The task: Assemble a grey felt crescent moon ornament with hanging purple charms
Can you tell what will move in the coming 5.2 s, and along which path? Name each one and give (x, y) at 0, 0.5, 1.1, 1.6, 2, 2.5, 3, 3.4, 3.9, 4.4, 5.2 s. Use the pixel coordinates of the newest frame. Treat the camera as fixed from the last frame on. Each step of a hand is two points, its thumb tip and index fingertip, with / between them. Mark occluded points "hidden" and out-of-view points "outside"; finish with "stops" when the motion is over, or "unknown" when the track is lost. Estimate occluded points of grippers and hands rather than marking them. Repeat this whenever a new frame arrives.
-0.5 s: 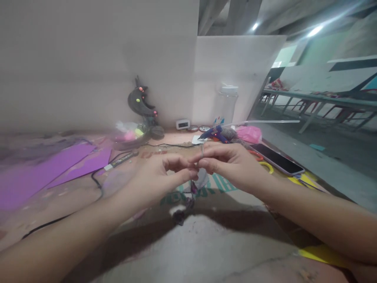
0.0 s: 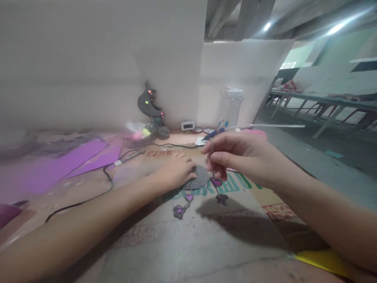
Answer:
grey crescent moon ornament: (201, 175) (201, 173) (199, 143) (204, 144) (205, 142) (206, 139) (204, 143) (204, 140) (194, 133) (192, 130) (191, 130)
purple flower and heart charm on grey yarn: (220, 194) (216, 190) (203, 185) (200, 189) (215, 186) (214, 186) (211, 190) (201, 188) (191, 175) (190, 172) (191, 179)
right hand: (208, 155)/(202, 154) (209, 155)/(204, 150) (204, 153)/(205, 155) (209, 148)/(207, 152) (213, 145)/(213, 148) (213, 144)/(214, 145) (212, 149)/(215, 148) (220, 139)/(227, 133) (225, 148)/(220, 147) (229, 167)/(227, 165) (225, 167)/(222, 165)

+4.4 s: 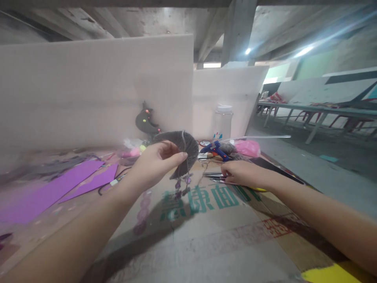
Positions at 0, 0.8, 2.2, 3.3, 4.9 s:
grey crescent moon ornament: (187, 147) (187, 147) (192, 151) (199, 159) (195, 159)
purple flower and heart charm on grey yarn: (187, 189) (189, 197) (191, 194) (197, 205) (206, 224)
pink thread snips: (223, 181) (220, 178) (225, 154) (212, 161) (214, 168)
left hand: (187, 152)/(180, 157) (185, 153)/(179, 157) (190, 158)/(184, 163) (198, 168)/(194, 171) (195, 165)/(194, 163)
right hand: (227, 180)/(225, 178) (223, 180)/(220, 178) (229, 157)/(224, 153) (222, 165)/(210, 157) (213, 170)/(207, 164)

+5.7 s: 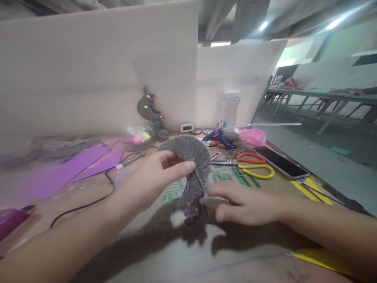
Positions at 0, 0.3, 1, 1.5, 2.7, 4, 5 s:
grey crescent moon ornament: (197, 157) (190, 169) (190, 176) (193, 177) stops
purple flower and heart charm on grey yarn: (202, 208) (202, 197) (203, 190) (200, 193) (197, 197) (201, 212) (201, 212)
blue hot glue gun: (216, 138) (216, 138) (216, 138) (216, 138) (216, 138) (217, 134) (221, 157)
left hand: (196, 164)/(195, 163) (191, 173)/(186, 177) (185, 174)/(191, 173) (187, 178)/(193, 176) (187, 178)/(194, 177) (191, 174)/(193, 175) (189, 173)/(189, 174)
right hand: (207, 209)/(197, 207) (202, 188)/(204, 190) (200, 196)/(202, 192) (199, 204)/(203, 206) (199, 219)/(194, 219) (217, 140)/(221, 139) (216, 167)/(218, 168)

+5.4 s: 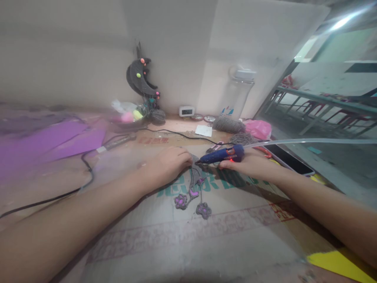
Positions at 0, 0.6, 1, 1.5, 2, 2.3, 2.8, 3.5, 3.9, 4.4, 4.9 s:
blue hot glue gun: (224, 155) (223, 157) (223, 156) (224, 157) (225, 158) (224, 158) (223, 157) (226, 159) (226, 154) (227, 118) (220, 123)
right hand: (219, 163)/(215, 157) (216, 166)/(215, 162) (217, 165)/(213, 158) (218, 166)/(214, 159) (219, 168)/(219, 164) (218, 167)/(216, 163) (216, 166)/(217, 160) (220, 170)/(222, 166) (221, 162)/(223, 162) (227, 123)/(228, 126) (228, 132)/(230, 129)

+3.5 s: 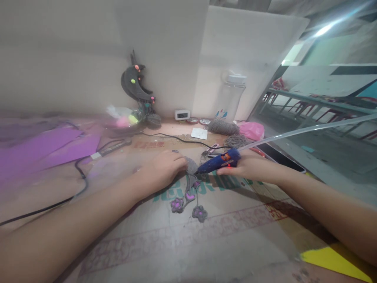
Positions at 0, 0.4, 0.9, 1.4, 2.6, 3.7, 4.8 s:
blue hot glue gun: (220, 161) (221, 156) (221, 121) (215, 126) stops
left hand: (183, 169)/(183, 171) (182, 169)/(182, 172) (183, 166)/(184, 169) (186, 166)/(187, 167) (184, 168)/(191, 163) (192, 168)/(187, 170) (188, 169)/(193, 170)
right hand: (215, 172)/(217, 168) (216, 164)/(219, 164) (221, 126)/(223, 128) (222, 134)/(225, 131) (204, 182)/(198, 185) stops

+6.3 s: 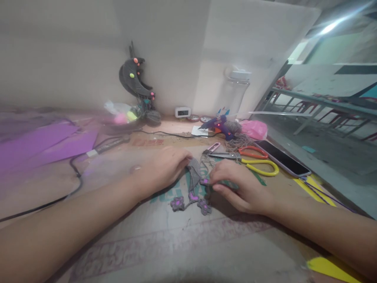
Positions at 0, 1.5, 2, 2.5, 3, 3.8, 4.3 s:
pink thread snips: (213, 148) (206, 170) (208, 168) (205, 171) (208, 172) (207, 166) (205, 167)
left hand: (188, 162)/(190, 161) (188, 165)/(190, 160) (190, 172)/(194, 167) (191, 170)/(199, 165) (192, 172)/(198, 168) stops
right hand: (213, 186)/(211, 187) (211, 169)/(209, 169) (215, 166)/(211, 164) (213, 170)/(209, 166) (219, 174)/(211, 171) (211, 160)/(211, 165) (209, 163)/(209, 167)

